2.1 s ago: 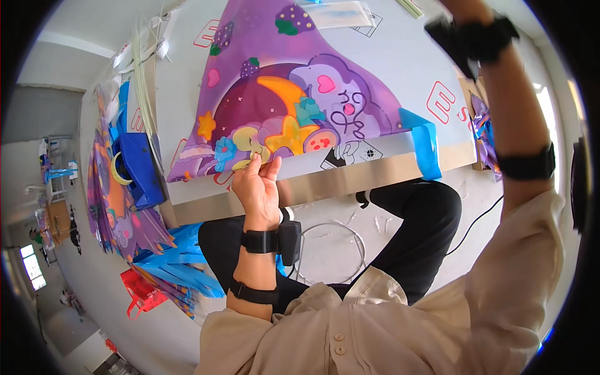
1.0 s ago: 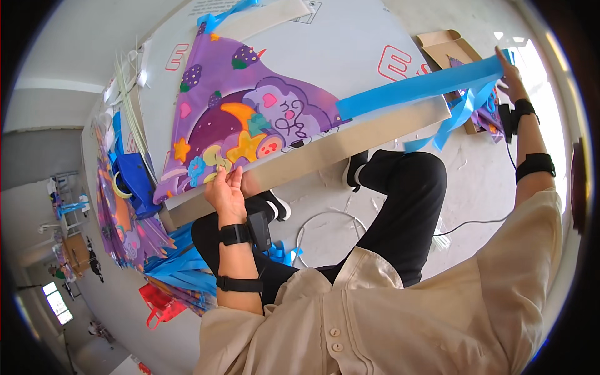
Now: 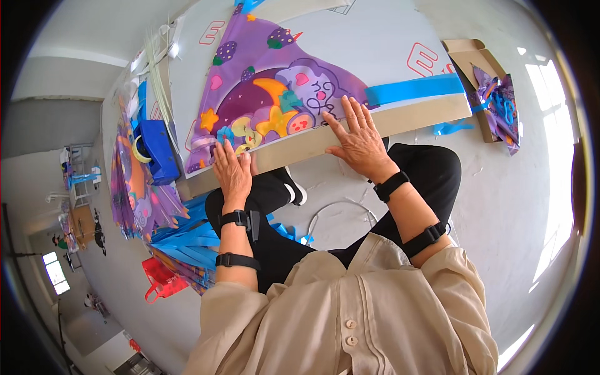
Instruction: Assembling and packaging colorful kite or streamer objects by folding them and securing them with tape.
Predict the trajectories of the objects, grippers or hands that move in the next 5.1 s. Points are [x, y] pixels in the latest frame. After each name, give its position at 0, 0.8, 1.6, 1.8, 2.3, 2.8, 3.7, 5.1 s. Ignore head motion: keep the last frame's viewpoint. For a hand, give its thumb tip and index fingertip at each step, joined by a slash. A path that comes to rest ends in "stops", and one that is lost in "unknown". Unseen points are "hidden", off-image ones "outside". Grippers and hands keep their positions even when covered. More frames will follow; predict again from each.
purple cartoon kite with blue ribbon tails: [264, 94] [270, 85] [266, 88] [265, 88] [267, 89] [266, 86] [254, 95] [251, 94]
left hand: [246, 154]/[224, 140] [380, 95]/[381, 86] [361, 95]/[368, 92] [358, 93]/[367, 92] [380, 113]/[378, 93] [290, 131]/[297, 119] [240, 143]/[237, 139] [261, 162]/[229, 141]
right hand: [328, 149]/[331, 110] [336, 146]/[352, 113] [352, 143]/[364, 110] [352, 145]/[360, 112] [354, 146]/[354, 118] [359, 145]/[358, 118] [369, 136]/[359, 111] [279, 132]/[281, 117]

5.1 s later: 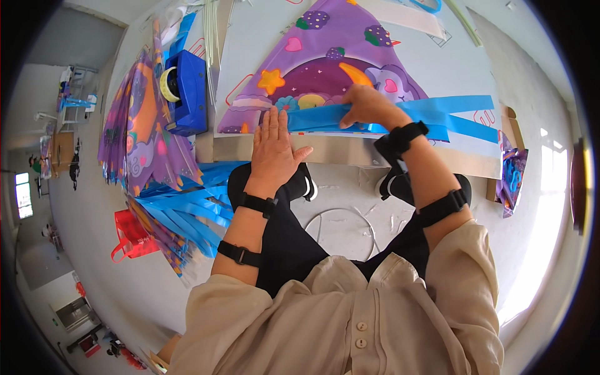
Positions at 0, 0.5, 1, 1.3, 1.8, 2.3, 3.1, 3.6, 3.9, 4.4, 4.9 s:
purple cartoon kite with blue ribbon tails: [328, 73] [339, 76] [349, 78] [347, 78] [357, 79] [349, 79] [349, 77] [339, 78] [340, 78] [336, 75] [340, 68]
left hand: [309, 148]/[282, 112] [298, 149]/[278, 112] [297, 137]/[280, 104] [421, 132]/[433, 129] [435, 144]/[419, 137] [423, 138]/[422, 130] [332, 114]/[323, 113] [311, 117]/[305, 110] [315, 116]/[317, 109] [300, 135]/[301, 115] [293, 111]/[297, 108]
right hand: [344, 125]/[348, 111] [441, 135]/[450, 140] [431, 132]/[438, 126] [430, 131]/[437, 126] [421, 208]/[413, 181] [436, 129]/[424, 122] [428, 133]/[431, 129] [426, 130]/[431, 131] [424, 127]/[430, 126] [415, 141]/[417, 122] [420, 134]/[420, 123]

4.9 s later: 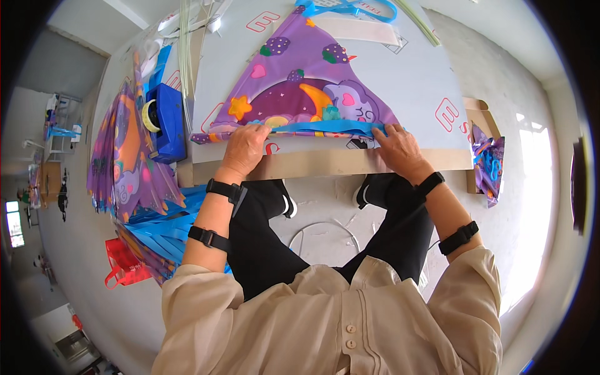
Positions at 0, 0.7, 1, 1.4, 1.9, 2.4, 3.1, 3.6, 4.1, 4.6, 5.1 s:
thin pale kite rod: hidden hidden hidden hidden hidden hidden hidden hidden [177, 51] [295, 116] [313, 123]
left hand: [261, 134]/[265, 130] [260, 119]/[259, 116] [260, 113]/[262, 108] [288, 117]/[286, 113] [289, 118]/[286, 114] [283, 114]/[283, 106] [223, 122]/[210, 105] [205, 96]/[202, 100] [198, 99]/[199, 98] [206, 151]/[211, 147] [204, 137]/[210, 132]
right hand: [383, 140]/[381, 129] [385, 120]/[388, 118] [387, 116]/[390, 110] [387, 114]/[397, 113] [321, 143]/[329, 109] [314, 147]/[312, 114] [315, 149]/[311, 115] [314, 150]/[312, 115] [312, 152]/[312, 118] [311, 147]/[318, 114] [319, 148]/[327, 124]

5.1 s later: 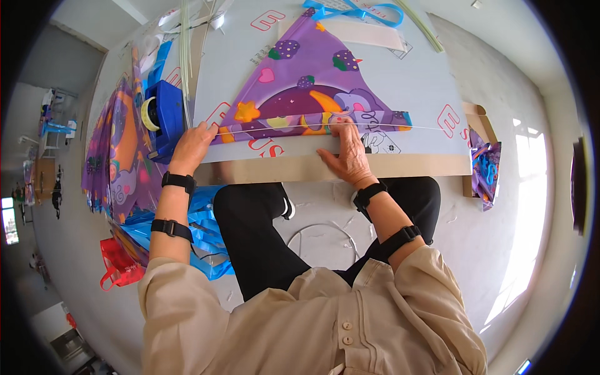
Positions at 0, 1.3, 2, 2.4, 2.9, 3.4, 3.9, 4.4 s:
left hand: [207, 136]/[213, 131] [152, 142]/[154, 141] [159, 162]/[157, 167] [231, 136]/[230, 140] [310, 125]/[307, 126] [306, 120]/[304, 117] [294, 128]/[275, 117] [266, 78]/[252, 69]
right hand: [324, 151]/[334, 127] [332, 144]/[328, 121] [329, 144]/[326, 122] [325, 146]/[325, 123] [322, 148]/[324, 124] stops

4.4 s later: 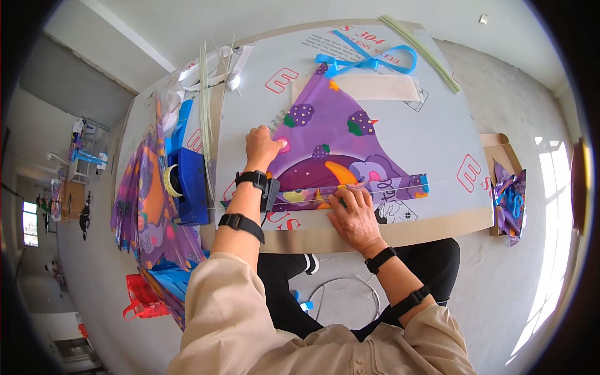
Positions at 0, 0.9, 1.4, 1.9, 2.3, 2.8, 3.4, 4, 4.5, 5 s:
purple cartoon kite with blue ribbon tails: [322, 154] [326, 155] [318, 169] [332, 169] [331, 168] [342, 165] [330, 160] [350, 164] [339, 163] [351, 163]
left hand: [282, 142]/[268, 133] [258, 190]/[253, 189] [256, 191]/[251, 187] [244, 193]/[244, 191] [242, 195]/[244, 193] [321, 179]/[316, 171] [406, 130]/[397, 123] [320, 153]/[302, 147] [293, 172]/[278, 158] [294, 172]/[283, 159]
right hand: [333, 215]/[334, 197] [334, 195]/[329, 175] [332, 103]/[329, 100] [372, 173]/[371, 171] [367, 188]/[369, 179] [363, 190]/[369, 176] [363, 189]/[364, 173] [382, 175]/[387, 173] [378, 170]/[381, 155] [308, 180]/[299, 173]

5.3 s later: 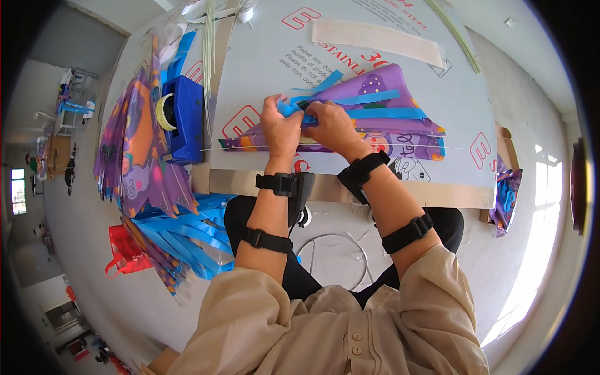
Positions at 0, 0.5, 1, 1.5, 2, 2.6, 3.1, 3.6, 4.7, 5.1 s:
purple cartoon kite with blue ribbon tails: [366, 114] [371, 115] [373, 114] [352, 114] [351, 114] [351, 115] [362, 110] [350, 114] [348, 105] [344, 105]
left hand: [302, 111]/[287, 95] [316, 122]/[311, 112] [315, 118]/[313, 114] [309, 115]/[306, 108] [291, 119]/[287, 111] [289, 127]/[288, 125] [305, 138]/[291, 130] [281, 134]/[284, 119] [294, 125]/[293, 118] [294, 114]/[289, 110]
right hand: [312, 122]/[311, 111] [319, 103]/[325, 108] [322, 98]/[324, 107] [387, 100]/[381, 104] [382, 101]/[379, 109] [386, 110]/[393, 95] [326, 155]/[331, 117] [377, 161]/[379, 127] [410, 128]/[408, 123] [392, 114]/[404, 110]

